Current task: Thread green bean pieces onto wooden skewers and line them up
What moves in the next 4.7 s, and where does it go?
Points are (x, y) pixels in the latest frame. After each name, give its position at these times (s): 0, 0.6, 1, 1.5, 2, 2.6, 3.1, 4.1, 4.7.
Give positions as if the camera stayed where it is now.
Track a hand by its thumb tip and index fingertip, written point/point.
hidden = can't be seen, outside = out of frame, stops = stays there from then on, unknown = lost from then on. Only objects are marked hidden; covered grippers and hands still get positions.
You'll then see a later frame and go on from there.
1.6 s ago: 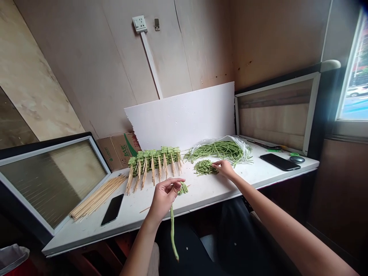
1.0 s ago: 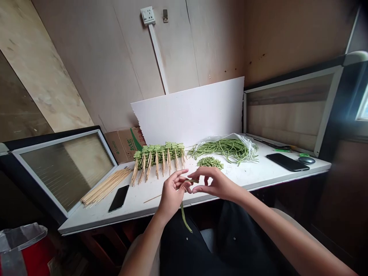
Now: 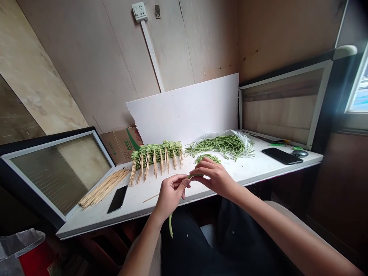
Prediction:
long green bean: (174, 201) (186, 184) (174, 203) (184, 182) (185, 181) (187, 183) (182, 178) (182, 172) (188, 169)
left hand: (190, 178)/(190, 178) (191, 181)/(195, 181) (186, 175)/(189, 175) (190, 179)/(187, 173) (191, 180)/(187, 176) (186, 184)/(192, 182) (184, 178)/(189, 178) (187, 171)/(189, 170) (191, 172)/(189, 167)
right hand: (194, 178)/(190, 175) (195, 176)/(189, 182) (200, 169)/(200, 168) (202, 171)/(202, 169) (195, 173)/(193, 173) (193, 180)/(191, 183) (202, 168)/(203, 169) (204, 167)/(210, 170) (193, 167)/(192, 167)

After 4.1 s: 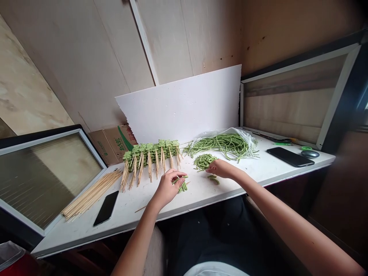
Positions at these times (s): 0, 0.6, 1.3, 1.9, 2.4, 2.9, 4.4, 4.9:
long green bean: (179, 179) (186, 176) (186, 176) (181, 180) (182, 180) (182, 181) (189, 180) (182, 177)
left hand: (184, 178)/(187, 176) (190, 179)/(187, 173) (186, 178)/(190, 176) (184, 179)/(189, 181) (188, 181)/(190, 180) (191, 183)/(190, 179) (186, 181)/(191, 184) (184, 175)/(187, 178)
right hand: (204, 170)/(211, 174) (192, 174)/(190, 173) (189, 174)/(186, 177) (195, 169)/(196, 171) (208, 175)/(209, 175) (203, 172)/(205, 173) (191, 179)/(191, 182) (203, 168)/(205, 168)

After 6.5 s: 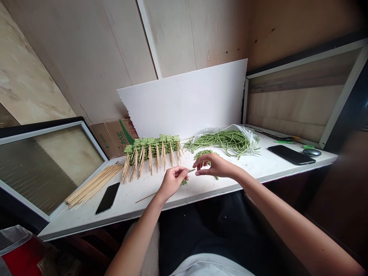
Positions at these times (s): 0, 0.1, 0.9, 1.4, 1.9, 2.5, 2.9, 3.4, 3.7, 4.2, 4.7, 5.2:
long green bean: (191, 170) (191, 171) (191, 171) (191, 172) (190, 174) (190, 173) (189, 176) (189, 172) (188, 170) (190, 169) (199, 160) (196, 155)
wooden skewer with green bean pieces: (171, 186) (171, 186) (171, 186) (171, 186) (171, 186) (171, 186) (171, 186) (171, 186) (171, 186) (171, 186) (172, 185) (174, 179)
left hand: (190, 169)/(190, 173) (190, 169)/(191, 174) (191, 171)/(192, 173) (192, 173)/(193, 176) (194, 174)/(192, 182) (191, 172)/(192, 177) (191, 177)/(190, 183) (190, 173)/(190, 179) (186, 170)/(188, 169) (191, 173)/(191, 172) (171, 186)/(167, 184) (168, 180)/(167, 182)
right hand: (196, 175)/(194, 169) (195, 175)/(194, 170) (195, 173)/(195, 171) (194, 174)/(194, 173) (192, 178)/(192, 177) (193, 176)/(191, 174) (191, 180)/(194, 178) (190, 174)/(195, 172) (193, 170)/(192, 169) (193, 172)/(190, 169) (199, 160)/(199, 159) (199, 154)/(196, 158)

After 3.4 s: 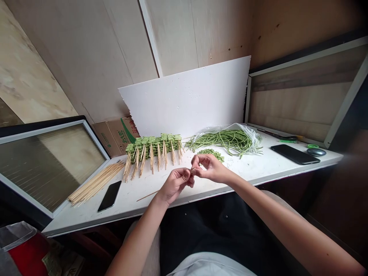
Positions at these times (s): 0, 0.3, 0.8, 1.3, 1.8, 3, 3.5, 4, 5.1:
long green bean: (191, 171) (190, 169) (192, 168) (201, 159) (198, 154) stops
wooden skewer with green bean pieces: (172, 185) (172, 185) (172, 185) (173, 184) (175, 178) (176, 160) stops
left hand: (192, 172)/(192, 178) (188, 169)/(189, 168) (193, 172)/(192, 171) (172, 185)/(168, 183) (170, 178)/(168, 181) (169, 163)/(170, 165) stops
right hand: (192, 173)/(197, 172) (194, 169)/(193, 168) (195, 172)/(191, 168) (200, 159)/(201, 158) (200, 153)/(198, 157) (203, 149)/(199, 152) stops

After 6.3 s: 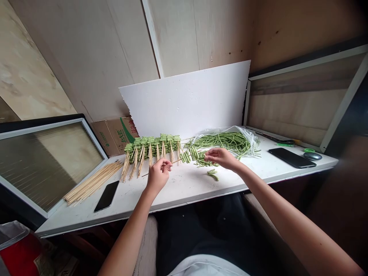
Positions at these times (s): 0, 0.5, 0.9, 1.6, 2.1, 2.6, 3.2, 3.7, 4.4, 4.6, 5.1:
long green bean: (196, 153) (197, 154) (197, 154) (198, 154) (196, 153) (195, 155) (195, 151) (195, 153) (199, 151) (199, 157) (200, 170)
short green bean piece: (206, 156) (205, 150) (204, 151) (203, 152) (201, 151) (199, 154) (199, 152) (199, 153) (202, 151) (206, 149) (204, 168)
right hand: (206, 159)/(205, 157) (208, 148)/(203, 150) (207, 150)/(202, 151) (205, 151)/(203, 151) (205, 151)/(202, 150) (201, 153)/(201, 154) (201, 155)/(199, 151) (201, 154)/(200, 153) (203, 152)/(202, 152) (206, 149)/(205, 148) (204, 156)/(203, 147)

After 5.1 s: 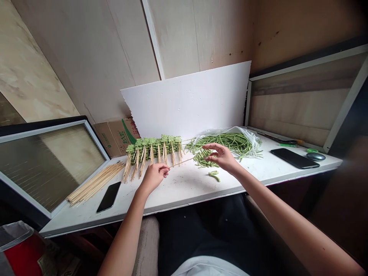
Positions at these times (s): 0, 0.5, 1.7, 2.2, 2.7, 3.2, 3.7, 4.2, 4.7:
long green bean: (201, 171) (201, 184) hidden hidden hidden hidden (201, 184) (198, 180) hidden
wooden skewer with green bean pieces: (185, 161) (181, 182) (183, 187) (182, 186) (181, 187) (181, 186) (181, 186) (178, 179) (155, 155)
short green bean piece: (205, 168) (204, 184) hidden hidden hidden hidden (203, 184) (200, 180) hidden
left hand: (166, 169)/(170, 171) (165, 181)/(163, 183) (189, 185)/(195, 184) (188, 185)/(197, 186) (189, 184)/(196, 186) (189, 184)/(196, 185) (161, 192)/(161, 188) (159, 180)/(157, 184) (147, 164)/(150, 168)
right hand: (205, 157)/(204, 148) (210, 161)/(201, 158) (200, 184)/(195, 186) (202, 187)/(199, 183) (200, 185)/(199, 184) (201, 188)/(199, 184) (204, 174)/(204, 174) stops

